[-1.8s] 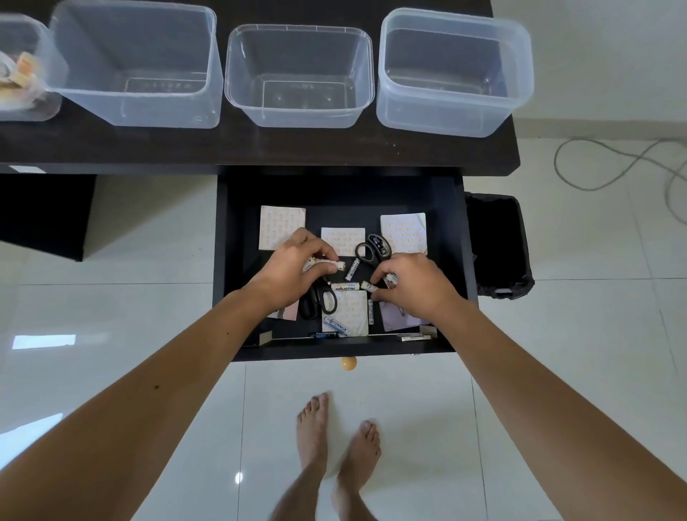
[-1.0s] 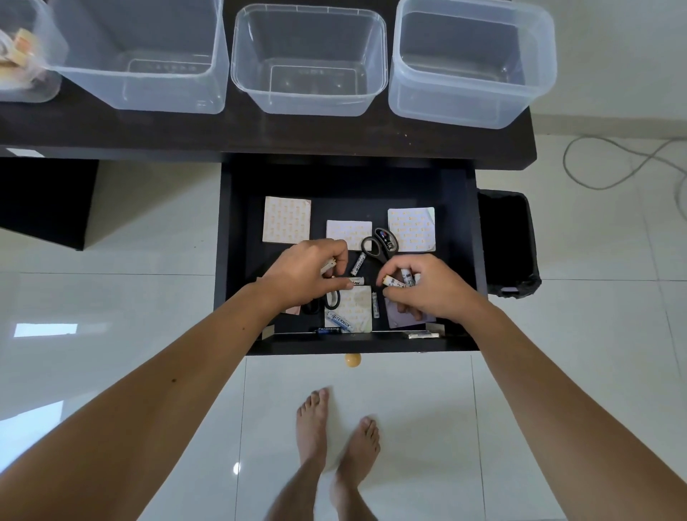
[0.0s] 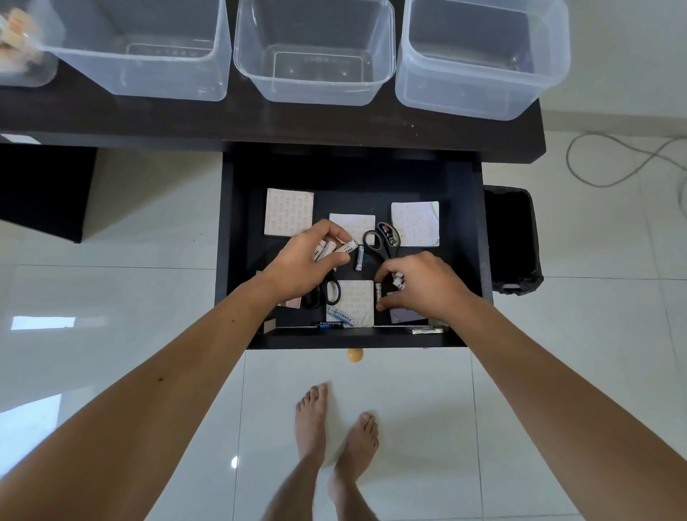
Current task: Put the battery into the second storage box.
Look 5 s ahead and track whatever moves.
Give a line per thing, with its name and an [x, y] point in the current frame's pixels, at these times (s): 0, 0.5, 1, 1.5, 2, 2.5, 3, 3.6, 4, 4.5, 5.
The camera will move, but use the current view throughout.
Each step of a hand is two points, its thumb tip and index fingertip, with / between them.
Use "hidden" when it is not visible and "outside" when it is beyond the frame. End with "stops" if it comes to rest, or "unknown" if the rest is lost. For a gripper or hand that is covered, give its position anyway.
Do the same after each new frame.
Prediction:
handful of batteries: [331, 249] [339, 255] [349, 258] [324, 256] [310, 251] [314, 254] [315, 254] [301, 258] [307, 256] [309, 256] [314, 251]
handful of batteries: [397, 280] [415, 268] [432, 256] [411, 236] [404, 238] [401, 235] [408, 231] [430, 259] [421, 267] [419, 270] [419, 264]
black and grey scissors: [384, 245] [384, 245] [384, 245] [388, 262] [385, 275] stops
left hand: [346, 255]/[348, 243] [347, 269]/[357, 259] [373, 262]/[354, 254] [342, 255]/[335, 251] [329, 245]/[338, 229] [338, 249]/[342, 245] [337, 253]/[340, 249] [327, 268]/[320, 263] [327, 268]/[332, 255] [324, 262]/[333, 252] [329, 260]/[332, 256]
right hand: [376, 307]/[378, 280] [394, 285]/[397, 275] [417, 266]/[410, 262] [393, 233]/[387, 230] [393, 234]/[379, 236] [376, 241]/[378, 220] [378, 237]/[391, 233] [398, 259]/[402, 264] [402, 273]/[409, 266] [398, 277]/[397, 258] [400, 270]/[402, 267]

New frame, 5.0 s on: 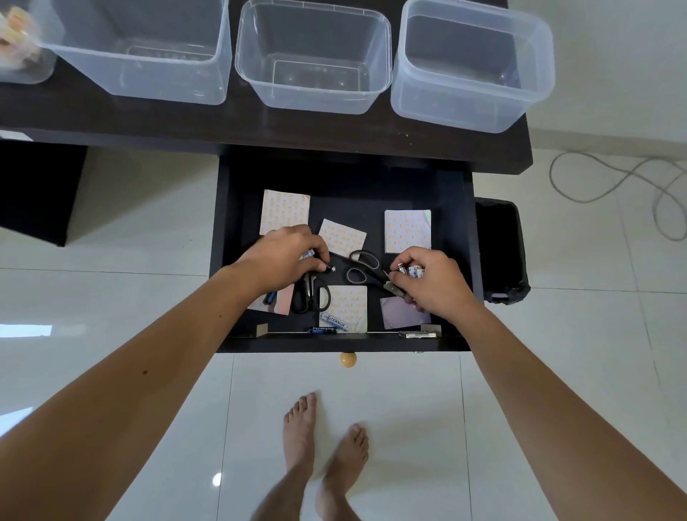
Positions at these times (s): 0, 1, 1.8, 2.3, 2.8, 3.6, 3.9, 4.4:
handful of batteries: [308, 256] [312, 291] [313, 289] [242, 245] [225, 246] [201, 269] stops
handful of batteries: [412, 270] [406, 270] [391, 282] [340, 302] [341, 306] [294, 264] [298, 256] [283, 272]
black and grey scissors: [379, 277] [361, 275] stops
left hand: [323, 264]/[326, 261] [329, 308]/[331, 298] [331, 305]/[333, 296] [269, 253]/[280, 230] [250, 249]/[263, 230] [225, 283]/[221, 256] [224, 287]/[222, 261] [237, 270]/[233, 261]
right hand: [393, 276]/[395, 273] [384, 280]/[378, 256] [367, 302]/[358, 281] [325, 322]/[319, 315] [326, 328]/[321, 326] [278, 279]/[278, 269] [286, 271]/[277, 254] [266, 295]/[257, 280]

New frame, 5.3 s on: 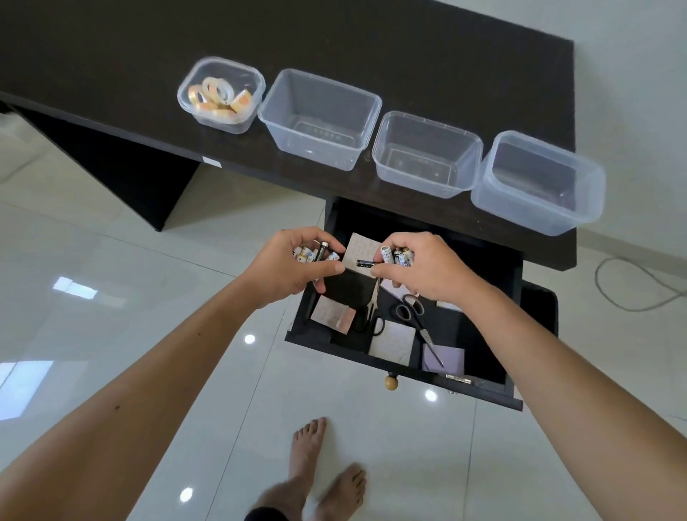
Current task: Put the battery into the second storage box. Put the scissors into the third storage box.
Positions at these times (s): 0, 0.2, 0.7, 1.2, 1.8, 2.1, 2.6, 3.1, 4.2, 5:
handful of batteries: [316, 254] [300, 219] [266, 77] [302, 88] [313, 123] hidden hidden hidden hidden hidden
handful of batteries: [395, 257] [388, 217] [338, 93] [346, 99] [338, 130] hidden hidden hidden hidden hidden
black scissors: [371, 309] [371, 309] [371, 309] [371, 309] [371, 309] [371, 309] [371, 309] [370, 311] [372, 311] [398, 182]
black and grey scissors: [419, 324] [419, 324] [419, 324] [419, 324] [419, 324] [419, 324] [419, 324] [417, 322] [424, 317] [463, 245]
left hand: [342, 266]/[341, 252] [331, 232]/[327, 219] [294, 84]/[293, 72] [313, 93]/[320, 73] [313, 97]/[314, 77] [340, 111]/[346, 96] [388, 291]/[390, 282] [383, 311]/[374, 279] [385, 299]/[381, 299] [425, 188]/[421, 172]
right hand: [373, 270]/[379, 265] [361, 232]/[369, 227] [315, 105]/[321, 100] [329, 109]/[327, 98] [343, 115]/[343, 99] [390, 134]/[390, 127] [438, 306]/[440, 302] [411, 327]/[422, 300] [420, 322]/[424, 310] [454, 256]/[463, 230]

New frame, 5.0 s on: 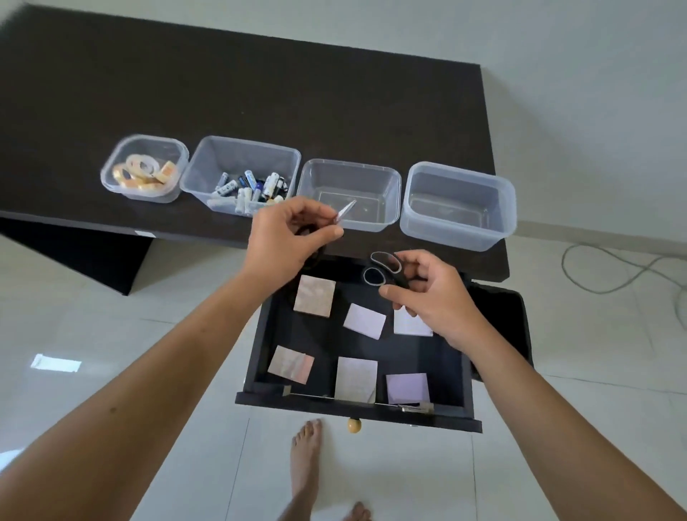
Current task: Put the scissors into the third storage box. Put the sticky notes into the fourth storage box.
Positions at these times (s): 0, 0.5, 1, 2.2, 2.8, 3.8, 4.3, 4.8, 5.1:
black scissors: [321, 228] [341, 204] [339, 211] stops
black and grey scissors: [394, 277] [407, 210] [344, 190] [342, 203] stops
peach patterned square sticky notes: [315, 295] [315, 295] [315, 295] [318, 298] [327, 303] [332, 325] [323, 321] [319, 312] [316, 314]
cream patterned square sticky notes: [356, 380] [356, 380] [356, 380] [356, 380] [360, 378] [358, 327] [346, 331] [340, 325] [339, 324]
left hand: [339, 234]/[333, 219] [358, 193]/[361, 178] [306, 220]/[302, 199] [325, 321]/[317, 275] [336, 326]/[331, 280] [345, 356]/[351, 303] [345, 348]/[343, 311] [337, 336]/[335, 297] [336, 335]/[333, 301]
right hand: [384, 291]/[388, 264] [397, 220]/[409, 188] [340, 194]/[337, 167] [377, 374]/[374, 353] [368, 377]/[371, 363] [368, 318]/[366, 308] [397, 322]/[398, 307] [398, 336]/[411, 303] [409, 329]/[403, 309]

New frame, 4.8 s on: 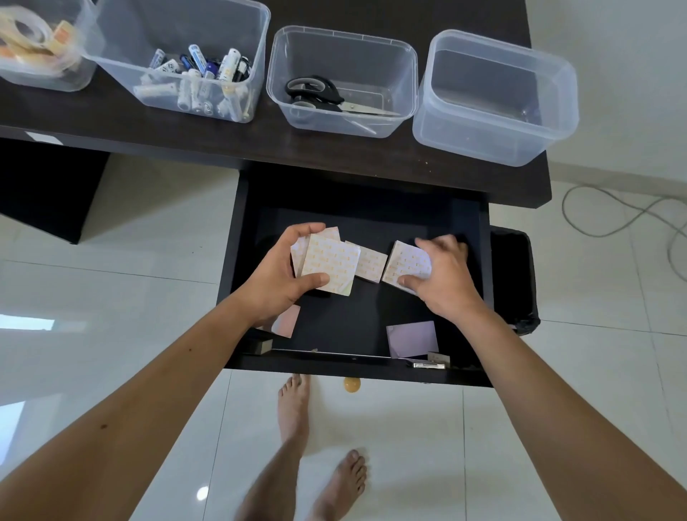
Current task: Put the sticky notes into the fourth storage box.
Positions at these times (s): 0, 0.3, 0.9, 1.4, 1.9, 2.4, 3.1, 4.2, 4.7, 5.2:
cream patterned square sticky notes: [331, 265] [329, 265] [328, 272] [320, 275] [307, 255] [295, 253] [297, 257] [306, 263] [306, 265] hidden
white dotted square sticky notes: [409, 266] [410, 267] [356, 262] [337, 260] [337, 251] [318, 250] [319, 256] [335, 276] stops
small lilac patterned sticky notes: [368, 263] [368, 263] [368, 263] [368, 263] [368, 263] [364, 262] [378, 247] [344, 253] [346, 256] [327, 252]
purple sticky notes: [412, 338] [412, 338] [412, 338] [412, 338] [412, 338] [412, 338] [412, 338] [410, 341] [404, 333] [354, 252]
left hand: [327, 279]/[323, 231] [326, 278]/[321, 235] [325, 272]/[325, 238] [331, 273]/[323, 236] [327, 264]/[320, 233] [316, 260]/[313, 227] [317, 269]/[316, 232] [326, 276]/[334, 235] stops
right hand: [400, 280]/[416, 240] [416, 269]/[409, 245] [358, 253]/[352, 228] [341, 254]/[332, 226] [345, 244]/[352, 216] [371, 270]/[377, 244] [396, 254]/[396, 239] [407, 338]/[402, 323] [399, 327]/[399, 321] [368, 248]/[355, 229]

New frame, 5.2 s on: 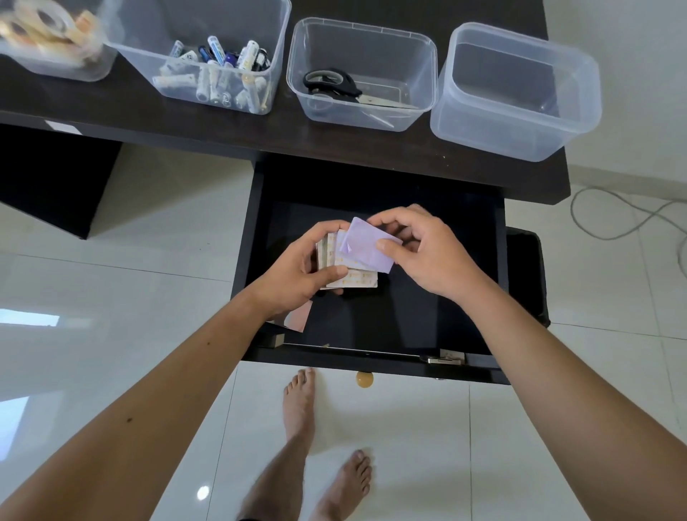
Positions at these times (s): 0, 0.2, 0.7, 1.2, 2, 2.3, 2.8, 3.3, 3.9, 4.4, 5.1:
white dotted square sticky notes: [350, 275] [348, 268] [258, 246] [257, 251] [355, 267] [413, 267] [497, 143] [584, 44] [541, 58] [532, 85] [509, 100]
small lilac patterned sticky notes: [341, 246] [324, 233] [269, 192] [264, 195] hidden hidden hidden hidden hidden hidden hidden
purple sticky notes: [369, 246] [358, 241] [252, 217] [252, 221] [342, 234] [393, 225] [471, 51] outside [541, 8] [523, 35] [501, 61]
small pink-edged sticky notes: [295, 316] [295, 316] [295, 316] [284, 313] [386, 234] [421, 229] [504, 95] [595, 34] [542, 54] [526, 76] [507, 95]
left hand: [344, 272]/[350, 232] [343, 265]/[341, 211] [251, 250]/[241, 204] [249, 255]/[239, 208] [343, 268]/[346, 214] [402, 265]/[405, 189] [481, 130]/[493, 60] [579, 78]/outside [532, 88]/[541, 6] [518, 103]/[516, 40] [492, 109]/[512, 45]
right hand: [383, 243]/[370, 223] [366, 238]/[356, 217] [325, 260]/[318, 254] [290, 317]/[286, 299] [407, 231]/[393, 211] [443, 221]/[434, 193] [506, 181]/[571, 49] [589, 85]/outside [538, 87]/[567, 0] [532, 101]/[531, 40] [523, 110]/[521, 47]

